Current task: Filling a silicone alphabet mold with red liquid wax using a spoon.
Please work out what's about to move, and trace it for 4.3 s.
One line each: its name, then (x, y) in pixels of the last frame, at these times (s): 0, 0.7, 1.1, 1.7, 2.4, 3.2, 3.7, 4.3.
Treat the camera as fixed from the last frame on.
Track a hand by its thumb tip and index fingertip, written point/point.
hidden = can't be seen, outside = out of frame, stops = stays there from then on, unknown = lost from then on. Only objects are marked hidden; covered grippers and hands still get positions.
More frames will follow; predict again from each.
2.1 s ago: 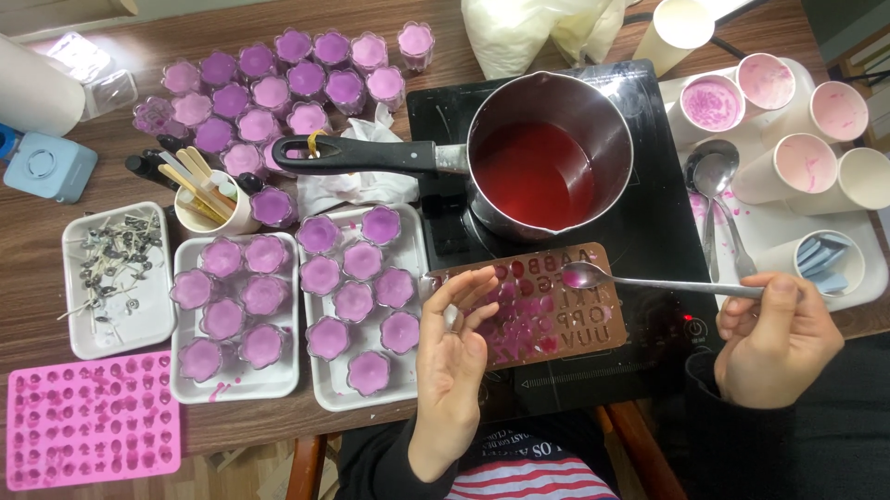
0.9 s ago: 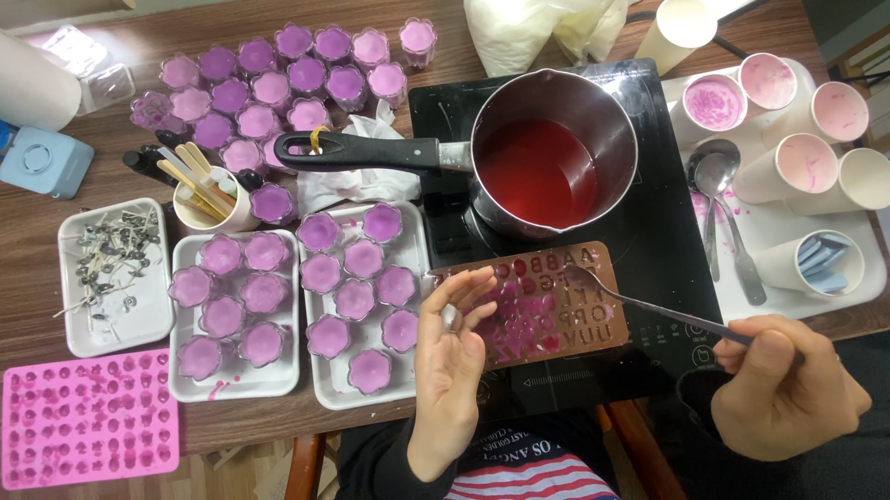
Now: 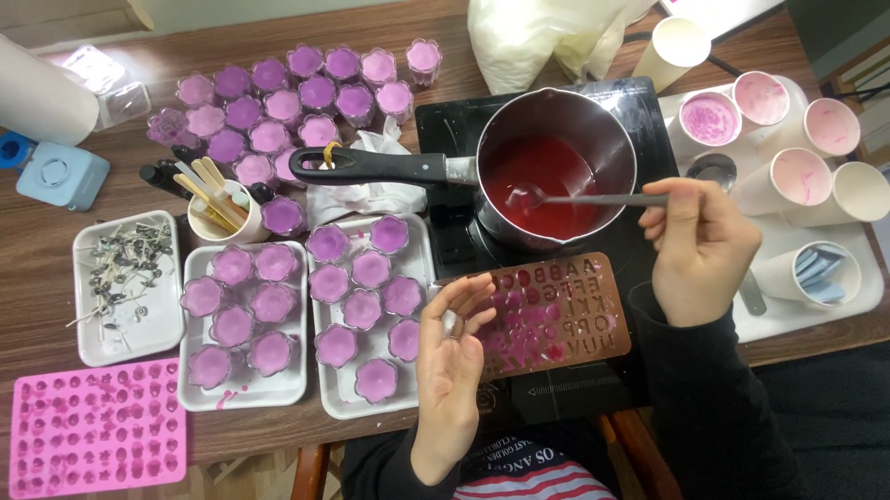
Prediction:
long-handled metal spoon: (595, 200) (621, 196) (652, 206) (680, 283) (681, 289) (688, 271) (688, 286) (705, 289)
left hand: (473, 333)/(464, 278) (480, 332)/(475, 278) (488, 333)/(481, 274) (500, 332)/(494, 275) (497, 332)/(490, 274) (492, 328)/(485, 272) stops
right hand: (680, 182)/(651, 193) (740, 186)/(703, 204) (774, 211)/(743, 224) (794, 272)/(758, 287) (794, 273)/(750, 294) (803, 266)/(759, 282) (801, 285)/(756, 293) (870, 286)/(811, 304)

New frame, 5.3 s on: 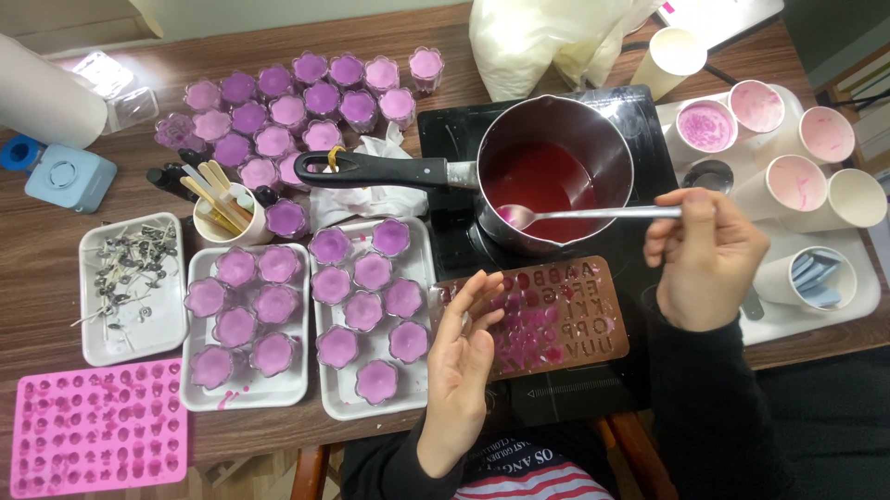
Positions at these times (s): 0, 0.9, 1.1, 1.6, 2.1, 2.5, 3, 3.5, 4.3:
long-handled metal spoon: (598, 212) (677, 256) (679, 272) (680, 274) (681, 276) (686, 275) (696, 275) (699, 274) (646, 186)
left hand: (487, 329)/(481, 274) (515, 332)/(495, 271) (524, 330)/(503, 270) (521, 328)/(502, 268) (506, 330)/(492, 269) (503, 331)/(488, 269) (499, 329)/(485, 268) (499, 329)/(485, 269) (486, 327)/(474, 270)
right hand: (696, 191)/(664, 203) (800, 252)/(767, 271) (795, 263)/(762, 280) (792, 260)/(747, 283) (790, 262)/(744, 287) (800, 266)/(755, 285) (819, 269)/(770, 286) (816, 269)/(768, 290) (767, 183)/(717, 199)

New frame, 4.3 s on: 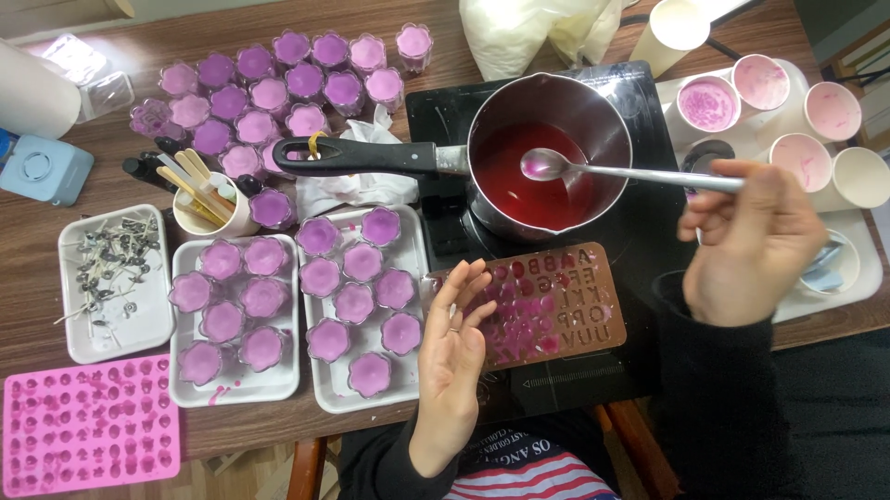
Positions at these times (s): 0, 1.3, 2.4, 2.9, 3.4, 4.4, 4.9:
long-handled metal spoon: (640, 174) (590, 184) (699, 245) (689, 265) (689, 269) (700, 268) (698, 266)
left hand: (475, 324)/(463, 264) (460, 321)/(448, 259) (533, 334)/(502, 264) (534, 329)/(507, 262) (527, 326)/(502, 260) (515, 324)/(491, 259) (510, 324)/(489, 260)
right hand: (765, 169)/(713, 187) (688, 159)/(663, 172) (829, 249)/(795, 266) (799, 267)/(765, 281) (794, 268)/(760, 282) (811, 272)/(779, 289) (805, 270)/(771, 282)

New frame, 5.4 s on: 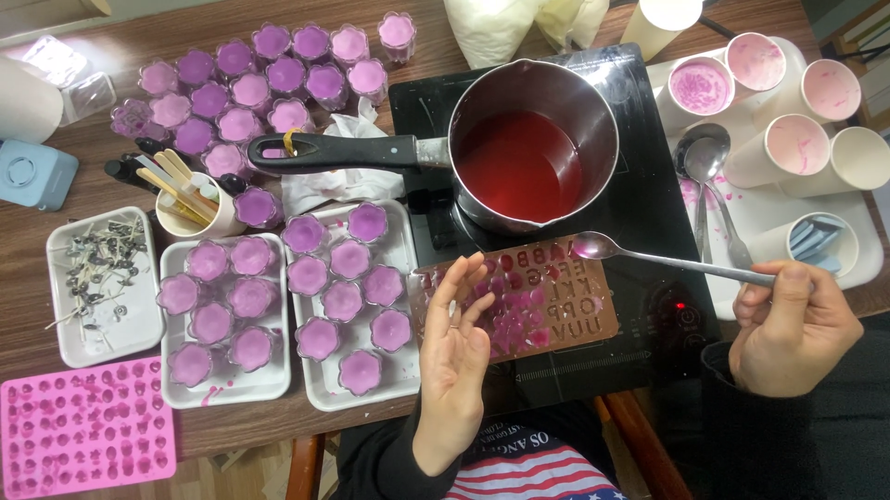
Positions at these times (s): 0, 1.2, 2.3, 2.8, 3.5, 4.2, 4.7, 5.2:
long-handled metal spoon: (681, 262) (585, 175) (598, 188) (662, 242) (678, 274) (675, 275) (680, 275) (690, 274)
left hand: (481, 325)/(463, 259) (461, 323)/(447, 262) (456, 332)/(440, 268) (493, 325)/(476, 262) (500, 322)/(484, 258) (491, 321)/(476, 259) stops
right hand: (793, 266)/(757, 280) (644, 167)/(630, 178) (718, 177)/(689, 193) (788, 233)/(756, 252) (784, 270)/(752, 283) (785, 271)/(750, 284) (798, 270)/(759, 284) (812, 274)/(771, 291)

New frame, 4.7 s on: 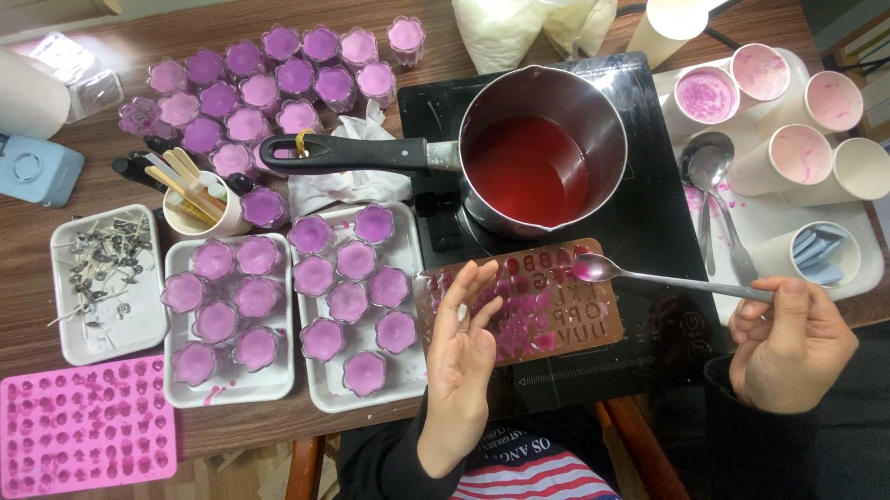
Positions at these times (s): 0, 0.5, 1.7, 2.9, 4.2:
long-handled metal spoon: (679, 282) (689, 281) (681, 287) (691, 295) (666, 318)
right hand: (795, 278)/(756, 292) (808, 283)/(768, 299) (795, 276)/(756, 292) (804, 305)/(773, 312) (776, 321)/(755, 321)

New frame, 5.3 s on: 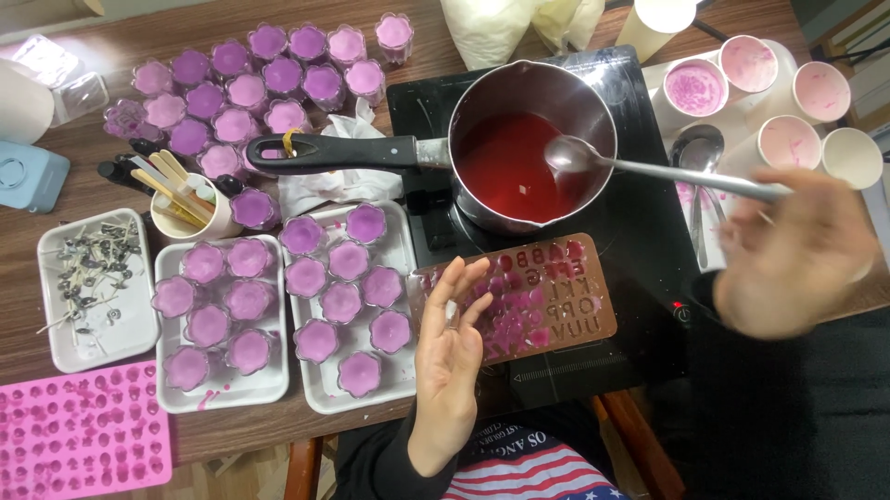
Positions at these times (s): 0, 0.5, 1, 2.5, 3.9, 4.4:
long-handled metal spoon: (667, 172) (576, 186) (618, 180) (679, 261) (666, 169) (582, 157)
left hand: (473, 324)/(458, 258) (466, 322)/(452, 260) (469, 325)/(455, 260) (476, 321)/(464, 258) (462, 321)/(449, 259) (452, 317)/(441, 257)
right hand: (811, 185)/(760, 192) (658, 142)/(632, 163) (740, 157)/(711, 178) (792, 238)/(756, 260) (806, 145)/(764, 172) (656, 154)/(649, 152)

